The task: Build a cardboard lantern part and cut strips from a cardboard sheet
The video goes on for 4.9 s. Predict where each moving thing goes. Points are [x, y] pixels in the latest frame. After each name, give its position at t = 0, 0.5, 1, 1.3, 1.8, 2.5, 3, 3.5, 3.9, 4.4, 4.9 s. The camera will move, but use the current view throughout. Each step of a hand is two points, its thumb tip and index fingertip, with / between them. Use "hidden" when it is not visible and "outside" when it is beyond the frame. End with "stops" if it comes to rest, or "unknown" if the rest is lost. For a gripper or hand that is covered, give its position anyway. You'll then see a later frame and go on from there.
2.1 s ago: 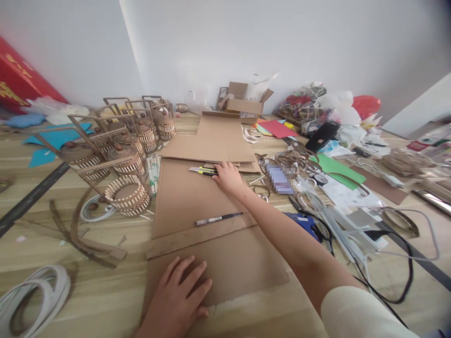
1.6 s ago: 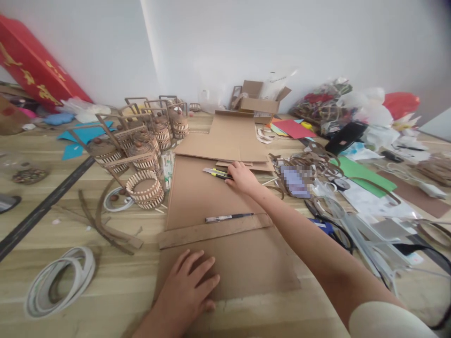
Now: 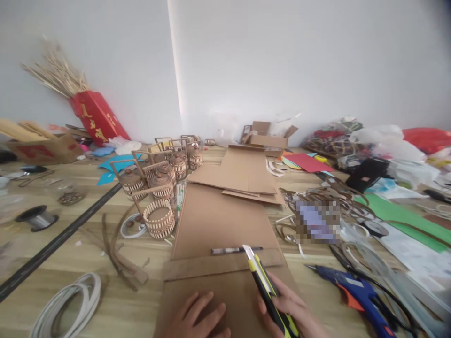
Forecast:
yellow and black utility knife: [268, 293] [287, 271] [301, 268] [305, 268] [299, 270] [295, 261] [282, 277] [299, 279] [305, 297] [299, 331] [283, 323]
large cardboard sheet: [224, 249] [224, 249] [235, 250] [237, 250] [236, 254] [237, 231] stops
long cardboard strip: [224, 265] [224, 265] [224, 265] [224, 265] [214, 273] [214, 251] [192, 262] stops
black pen: [236, 250] [236, 250] [236, 250] [236, 250] [252, 266] [250, 246] [253, 257] stops
left hand: [215, 336]/[225, 322] [194, 227]/[189, 214] [194, 206]/[190, 200] [196, 206]/[197, 199] [205, 194]/[201, 192] [214, 199]/[217, 195] [205, 305]/[212, 279] [194, 284]/[201, 273] [195, 301]/[197, 292] [237, 281]/[238, 253] [239, 283]/[244, 261]
right hand: [269, 294]/[251, 273] [282, 267]/[277, 260] [292, 260]/[293, 253] [297, 258]/[296, 254] [291, 259]/[288, 255] [289, 261]/[289, 257] [276, 280]/[272, 266] [292, 278]/[289, 268] [296, 299]/[293, 281] [293, 335]/[279, 309] [282, 333]/[258, 295]

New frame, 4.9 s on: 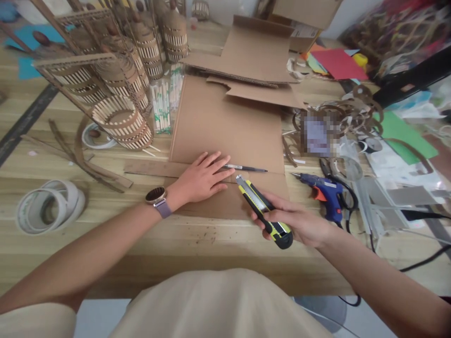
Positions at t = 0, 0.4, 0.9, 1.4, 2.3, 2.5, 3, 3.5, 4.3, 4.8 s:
yellow and black utility knife: [264, 211] [264, 221] [261, 230] [273, 227] [227, 211] [227, 212] [227, 213] [226, 213] [226, 210] [222, 211]
right hand: [262, 217]/[245, 194] [274, 239]/[251, 195] [276, 248]/[247, 213] [280, 237]/[266, 225] [238, 213]/[234, 211] [238, 214]/[234, 211] [237, 215]/[233, 213] [241, 214]/[233, 211] [247, 209]/[232, 208] [248, 209]/[234, 209]

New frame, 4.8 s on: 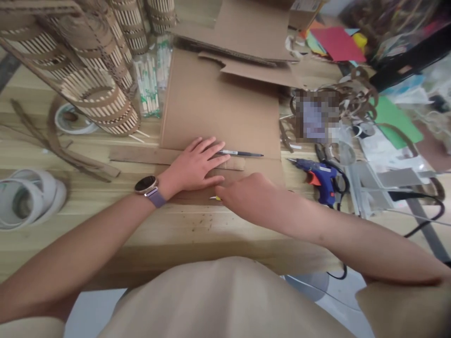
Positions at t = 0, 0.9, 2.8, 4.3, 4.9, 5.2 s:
yellow and black utility knife: [218, 198] [220, 200] [235, 199] [248, 202] [261, 204] [266, 205]
left hand: [223, 179]/[229, 157] [223, 179]/[229, 156] [232, 188]/[244, 176] [237, 213]/[249, 188] [237, 213]/[249, 189] unknown
right hand: [245, 194]/[230, 195] [258, 206]/[231, 197] [258, 199]/[237, 193] [270, 200]/[249, 191] [289, 201]/[261, 197] [297, 201]/[268, 199]

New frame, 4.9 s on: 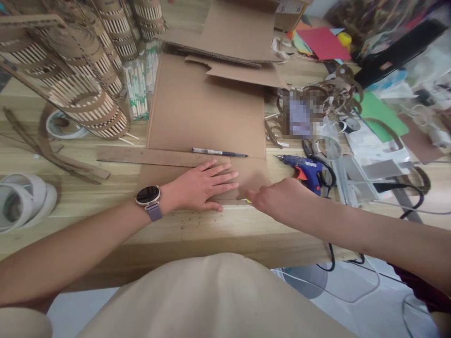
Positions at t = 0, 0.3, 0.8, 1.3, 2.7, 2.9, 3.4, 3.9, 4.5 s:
yellow and black utility knife: [249, 201] [253, 202] [266, 202] [277, 203] [287, 203] [288, 202] [225, 198] stops
right hand: [275, 197]/[250, 194] [281, 196]/[257, 196] [290, 196]/[263, 192] [289, 196]/[272, 192] [287, 203]/[287, 200] [292, 202]/[294, 199] [229, 201]/[233, 197] [225, 199]/[230, 198] [244, 196]/[229, 195]

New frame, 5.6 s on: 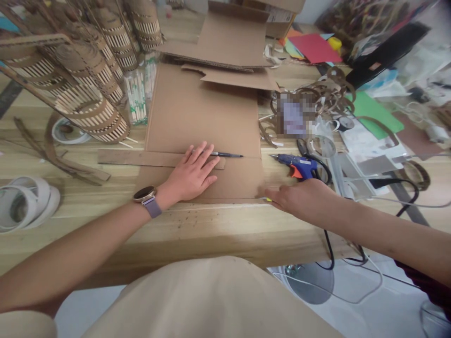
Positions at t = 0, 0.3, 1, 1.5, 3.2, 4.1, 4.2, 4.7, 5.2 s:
yellow and black utility knife: [269, 200] [280, 200] [224, 197] [211, 196] hidden [214, 197] [202, 195] stops
left hand: [215, 177]/[218, 159] [215, 177]/[218, 159] [210, 167]/[214, 153] [211, 167]/[213, 154] [212, 173]/[216, 156] [200, 157]/[206, 147] [198, 155]/[204, 146] [198, 155]/[205, 146] [201, 160]/[208, 150]
right hand: [277, 195]/[267, 189] [280, 199]/[281, 198] [228, 201]/[232, 195] [215, 198]/[220, 194] unknown

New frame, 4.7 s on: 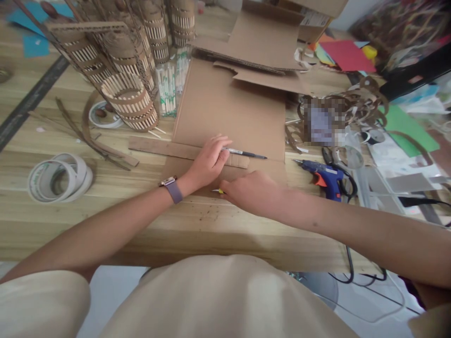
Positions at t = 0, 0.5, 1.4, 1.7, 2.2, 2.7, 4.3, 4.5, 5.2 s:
yellow and black utility knife: [221, 192] [223, 192] [287, 203] [299, 206] [311, 204] [248, 199] [225, 198] [240, 201] [213, 197]
left hand: [226, 151]/[232, 144] [228, 157]/[234, 148] [228, 158]/[233, 149] [228, 157]/[233, 147] [189, 174]/[194, 153] [210, 171]/[218, 153] [217, 175]/[225, 159] [217, 175]/[225, 158] unknown
right hand: [229, 191]/[230, 191] [248, 189]/[236, 193] [302, 198]/[289, 196] [301, 204]/[302, 204] [313, 205]/[313, 204] [250, 202]/[248, 198] [250, 194]/[233, 197] [258, 196]/[241, 196] [216, 198]/[221, 195]

